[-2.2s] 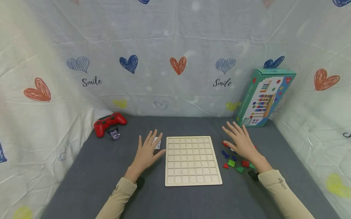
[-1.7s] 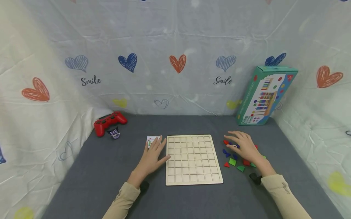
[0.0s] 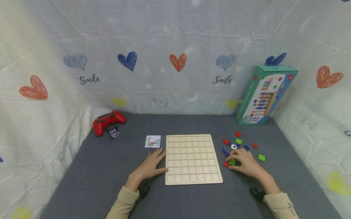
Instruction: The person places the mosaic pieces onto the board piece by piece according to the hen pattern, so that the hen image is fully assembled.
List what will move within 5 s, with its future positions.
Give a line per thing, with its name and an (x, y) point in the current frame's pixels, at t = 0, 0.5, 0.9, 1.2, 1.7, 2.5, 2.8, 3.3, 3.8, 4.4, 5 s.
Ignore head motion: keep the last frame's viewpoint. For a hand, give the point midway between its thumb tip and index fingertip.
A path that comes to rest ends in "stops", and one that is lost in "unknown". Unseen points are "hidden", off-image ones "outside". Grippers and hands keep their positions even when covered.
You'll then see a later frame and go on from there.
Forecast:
red triangle mosaic piece: (226, 164) (225, 165) (225, 165) (224, 164) (217, 158) (198, 151) (194, 150) (185, 149) (178, 147) (172, 149) (172, 150)
right hand: (226, 166) (225, 167) (225, 167) (224, 166) (217, 160) (199, 153) (194, 151) (185, 150) (178, 148) (172, 150) (171, 150)

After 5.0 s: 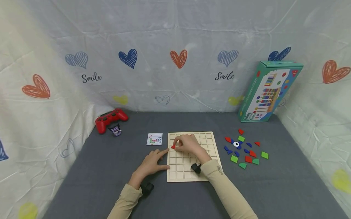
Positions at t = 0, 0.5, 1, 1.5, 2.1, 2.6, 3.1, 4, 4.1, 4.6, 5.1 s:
right hand: (173, 148) (173, 147) (175, 147) (180, 146) (193, 142) (206, 141) (218, 139) (230, 135) (231, 135) (234, 132) (238, 132)

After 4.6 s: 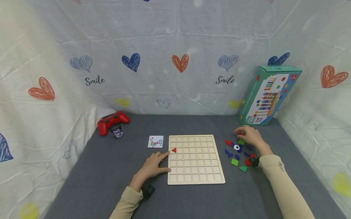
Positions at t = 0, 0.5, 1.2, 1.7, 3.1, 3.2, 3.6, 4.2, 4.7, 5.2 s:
red quarter-circle mosaic piece: (241, 134) (241, 134) (241, 135) (242, 135) (230, 132) (228, 132) (222, 132) (210, 132) (199, 135) (191, 137)
right hand: (235, 135) (238, 135) (241, 136) (242, 136) (230, 133) (228, 132) (221, 132) (210, 133) (199, 136) (191, 138)

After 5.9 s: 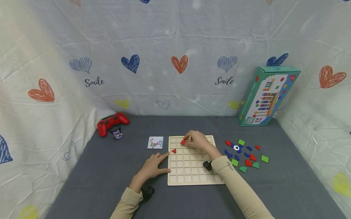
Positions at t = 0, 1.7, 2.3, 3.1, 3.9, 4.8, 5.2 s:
right hand: (183, 142) (180, 145) (187, 143) (202, 144) (217, 145) (231, 147) (233, 148)

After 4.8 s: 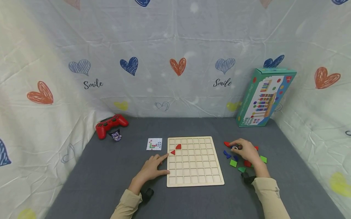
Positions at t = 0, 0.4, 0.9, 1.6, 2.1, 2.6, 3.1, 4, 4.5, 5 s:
round white eye mosaic piece: (235, 148) (235, 148) (235, 148) (231, 147) (226, 146) (222, 145) (216, 146) (206, 145) (199, 145) (192, 147)
right hand: (229, 148) (231, 149) (231, 149) (228, 147) (223, 147) (220, 146) (214, 146) (204, 146) (196, 147) (190, 148)

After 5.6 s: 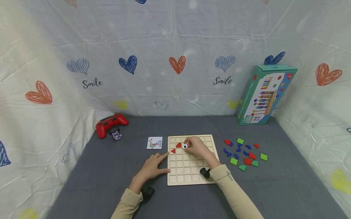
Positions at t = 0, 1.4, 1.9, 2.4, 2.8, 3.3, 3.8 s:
round white eye mosaic piece: (185, 146) (181, 150) stops
right hand: (183, 147) (180, 149) (180, 150) (179, 151) (180, 151) (186, 150) (196, 148)

